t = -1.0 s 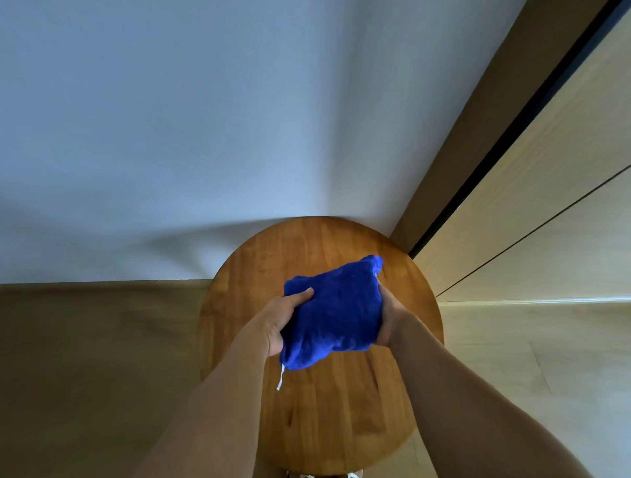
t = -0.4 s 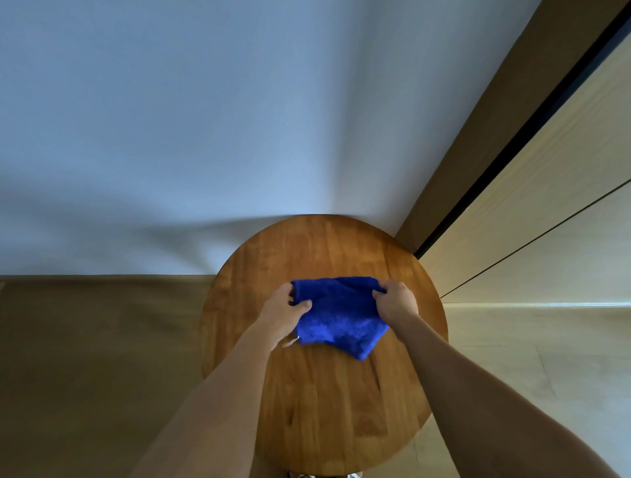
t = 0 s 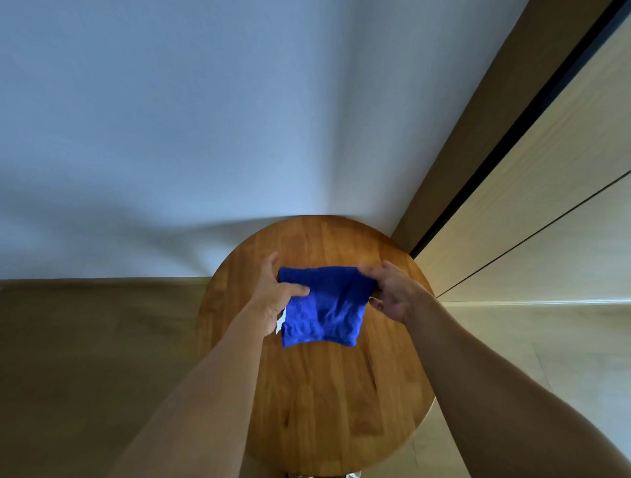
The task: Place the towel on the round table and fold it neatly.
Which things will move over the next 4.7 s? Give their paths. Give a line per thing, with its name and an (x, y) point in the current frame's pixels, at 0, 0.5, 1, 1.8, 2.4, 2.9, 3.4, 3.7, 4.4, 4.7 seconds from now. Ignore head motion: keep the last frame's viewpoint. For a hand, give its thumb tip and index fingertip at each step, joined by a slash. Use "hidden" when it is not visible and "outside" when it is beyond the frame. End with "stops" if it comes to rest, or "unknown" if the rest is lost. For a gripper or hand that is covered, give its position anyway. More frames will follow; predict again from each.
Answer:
blue towel with white tag: (324, 305) (330, 331) (327, 329) (325, 318) stops
left hand: (310, 291)/(282, 253) (294, 319)/(292, 310) (301, 297)/(290, 292) (314, 313)/(283, 311) (301, 310)/(295, 320) (286, 299)/(274, 300) (328, 334)/(297, 297) (337, 347)/(315, 303) (316, 310)/(300, 289) (321, 335)/(304, 304)
right hand: (354, 269)/(367, 265) (365, 310)/(364, 309) (353, 290)/(355, 295) (350, 318)/(360, 316) (350, 326)/(353, 321) (352, 315)/(351, 295) (331, 330)/(348, 301) (331, 336)/(338, 320) (349, 312)/(352, 286) (360, 330)/(361, 321)

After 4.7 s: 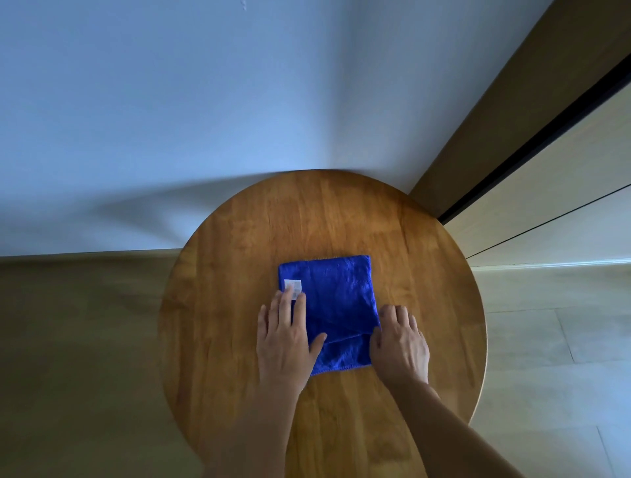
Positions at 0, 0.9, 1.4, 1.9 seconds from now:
left hand: (326, 335)/(302, 294) (310, 339)/(313, 337) (297, 349)/(305, 345) (316, 375)/(312, 332)
right hand: (378, 327)/(379, 314) (380, 336)/(382, 336) (388, 343)/(377, 339) (379, 366)/(371, 322)

